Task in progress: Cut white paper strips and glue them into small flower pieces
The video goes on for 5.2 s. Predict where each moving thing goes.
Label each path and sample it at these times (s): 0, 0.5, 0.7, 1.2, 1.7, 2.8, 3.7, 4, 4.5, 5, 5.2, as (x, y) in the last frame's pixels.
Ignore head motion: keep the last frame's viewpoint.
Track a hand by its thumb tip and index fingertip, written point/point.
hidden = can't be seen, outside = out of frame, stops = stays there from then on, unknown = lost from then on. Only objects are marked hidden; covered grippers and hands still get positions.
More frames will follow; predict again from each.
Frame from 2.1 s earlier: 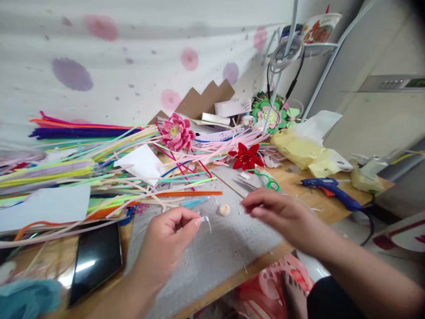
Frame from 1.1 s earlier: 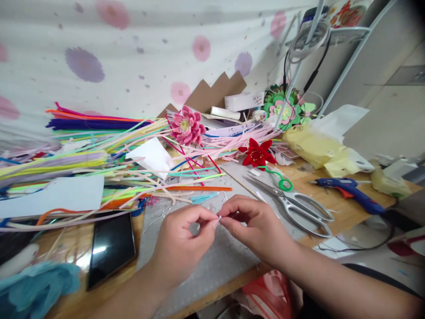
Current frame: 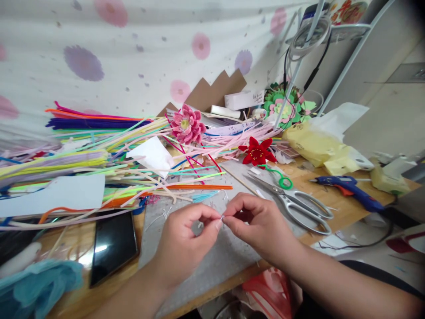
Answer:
blue hot glue gun: (345, 184) (345, 184) (345, 184) (345, 184) (345, 184) (345, 184) (351, 181) (360, 167) (269, 220) (269, 229) (274, 232)
white paper strip piece: (221, 218) (222, 221) (222, 221) (223, 220) (224, 220) (227, 222) (216, 209) (214, 208) (207, 206) stops
left hand: (216, 220)/(221, 222) (216, 221)/(222, 227) (216, 219)/(222, 227) (217, 221)/(224, 228) (219, 222)/(224, 227) (222, 223)/(224, 231) (213, 207)/(208, 222) (212, 205)/(208, 221) (202, 202)/(203, 213) (205, 206)/(206, 215) (205, 207)/(207, 215)
right hand: (225, 219)/(227, 221) (224, 223)/(228, 224) (224, 223)/(228, 224) (226, 220)/(225, 223) (226, 222)/(230, 223) (232, 222)/(233, 226) (359, 176)/(355, 180) (331, 183)/(343, 192) (255, 230)/(265, 240) (258, 235)/(263, 241) (261, 238)/(266, 243)

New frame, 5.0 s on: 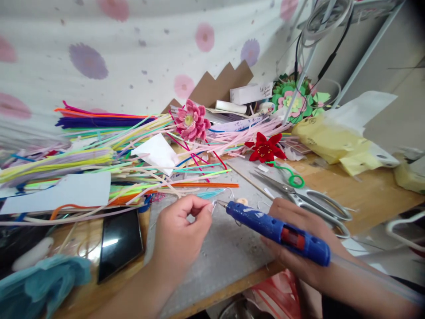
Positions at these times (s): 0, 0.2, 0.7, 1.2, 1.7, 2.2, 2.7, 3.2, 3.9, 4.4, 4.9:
blue hot glue gun: (282, 233) (288, 236) (285, 241) (288, 241) (285, 241) (381, 151) (382, 186) (385, 191) stops
white paper strip piece: (213, 205) (214, 205) (216, 206) (216, 207) (216, 206) (212, 202) (223, 210) (231, 218) (232, 220) (231, 220) (233, 224)
left hand: (210, 206)/(212, 215) (211, 206)/(213, 215) (213, 208)/(216, 215) (212, 208)/(216, 210) (212, 206)/(215, 210) (210, 201)/(208, 209) (220, 207)/(218, 217) (224, 215)/(225, 222) (226, 222)/(230, 226) (224, 222)/(228, 226) (226, 224)/(233, 229)
right hand: (269, 238)/(275, 245) (272, 241)/(278, 247) (271, 241)/(271, 245) (273, 242)/(278, 247) (275, 241)/(277, 249) (354, 158)/(359, 169) (366, 168)/(371, 178) (237, 219)/(234, 220) (233, 222)/(238, 222) (238, 222)/(238, 226) (240, 226)/(240, 227)

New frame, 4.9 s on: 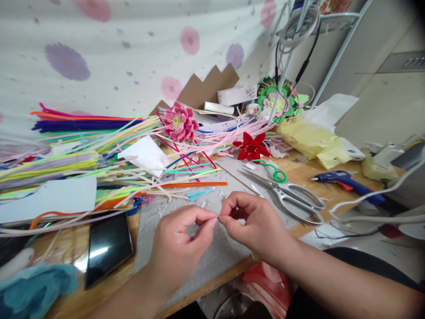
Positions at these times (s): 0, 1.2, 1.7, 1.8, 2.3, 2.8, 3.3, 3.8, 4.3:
white paper strip piece: (218, 218) (216, 215) (207, 223) (207, 222) (214, 215) (213, 210) (216, 215) (218, 218) (209, 207)
left hand: (211, 219)/(218, 223) (211, 216)/(215, 224) (214, 220)/(216, 225) (213, 219)/(216, 225) (211, 213)/(214, 221) (211, 211)/(208, 227) (216, 216)/(218, 229) (217, 218)/(216, 236) (209, 209)/(203, 229)
right hand: (223, 219)/(224, 220) (219, 215)/(217, 214) (218, 216)/(222, 219) (217, 216)/(221, 220) (232, 197)/(231, 206) (231, 209)/(236, 217) (218, 219)/(224, 212) (228, 210)/(229, 203) (295, 198)/(284, 185)

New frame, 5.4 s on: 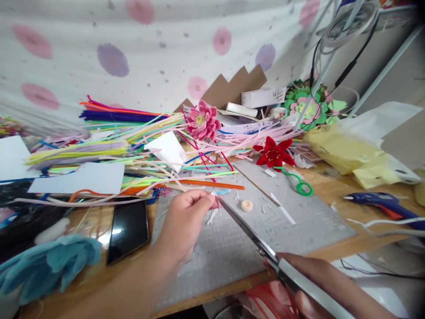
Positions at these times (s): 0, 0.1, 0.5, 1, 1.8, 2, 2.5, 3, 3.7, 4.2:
large silver scissors: (272, 258) (273, 258) (271, 257) (273, 257) (328, 227) (324, 225) (332, 224) (331, 202) (325, 200) (381, 207)
white paper strip piece: (213, 197) (214, 197) (217, 200) (219, 198) (202, 205) (198, 210) (205, 204) (219, 189) (202, 198) hidden
left hand: (215, 195)/(220, 203) (215, 195)/(221, 203) (220, 200)/(222, 210) (219, 199)/(221, 208) (202, 199)/(198, 206) (197, 207)/(196, 213) (203, 201)/(198, 208) (215, 189)/(209, 201) (200, 198)/(198, 202) (202, 201)/(199, 207)
right hand: (282, 296)/(267, 294) (282, 292)/(267, 292) (282, 292)/(259, 275) (286, 295)/(260, 279) (300, 235)/(300, 237) (296, 232)/(300, 238) (308, 227)/(311, 226) (324, 206)/(323, 200) (304, 197)/(300, 184) (290, 193)/(284, 185)

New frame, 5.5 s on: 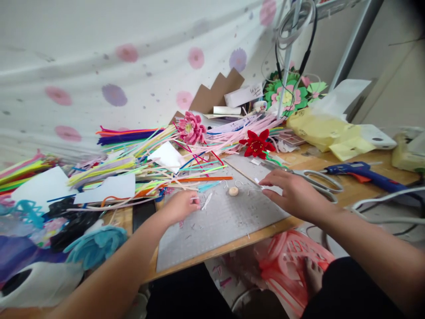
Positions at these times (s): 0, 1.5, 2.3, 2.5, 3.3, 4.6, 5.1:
white paper strip piece: (207, 201) (224, 187) (222, 190) (221, 189) (221, 188) (223, 192) (236, 193)
left hand: (199, 207)/(198, 208) (236, 190)/(230, 199) (232, 192)/(228, 201) (233, 192)/(228, 201) (232, 193)/(227, 201) (235, 196)/(231, 203) (233, 195)/(240, 200)
right hand: (264, 188)/(260, 186) (248, 191)/(246, 197) (254, 188)/(262, 201) (255, 187)/(258, 198) (251, 202)/(253, 207) (231, 193)/(235, 196) (236, 190)/(238, 181)

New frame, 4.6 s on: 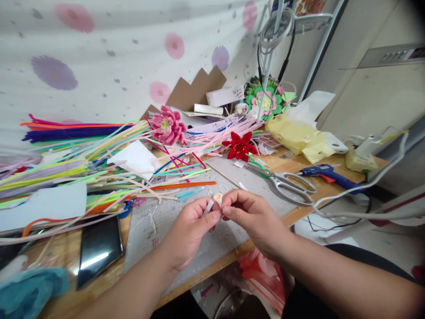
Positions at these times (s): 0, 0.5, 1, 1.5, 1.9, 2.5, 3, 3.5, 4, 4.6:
blue hot glue gun: (324, 173) (324, 173) (324, 173) (313, 166) (297, 155) (246, 183) (251, 180) (266, 208) (266, 209) (270, 210)
white paper strip piece: (210, 206) (225, 206) (216, 202) (214, 199) (213, 199) (224, 210) (215, 202) (207, 199) stops
left hand: (224, 210)/(219, 218) (221, 208)/(229, 214) (219, 204)/(223, 206) (218, 201)/(219, 204) (215, 201)/(216, 211) (223, 210)/(221, 226) (214, 206)/(215, 219) (206, 201)/(210, 211) (208, 203)/(211, 213) (209, 204)/(213, 214)
right hand: (220, 208)/(225, 211) (225, 202)/(226, 191) (311, 159)/(308, 158) unknown

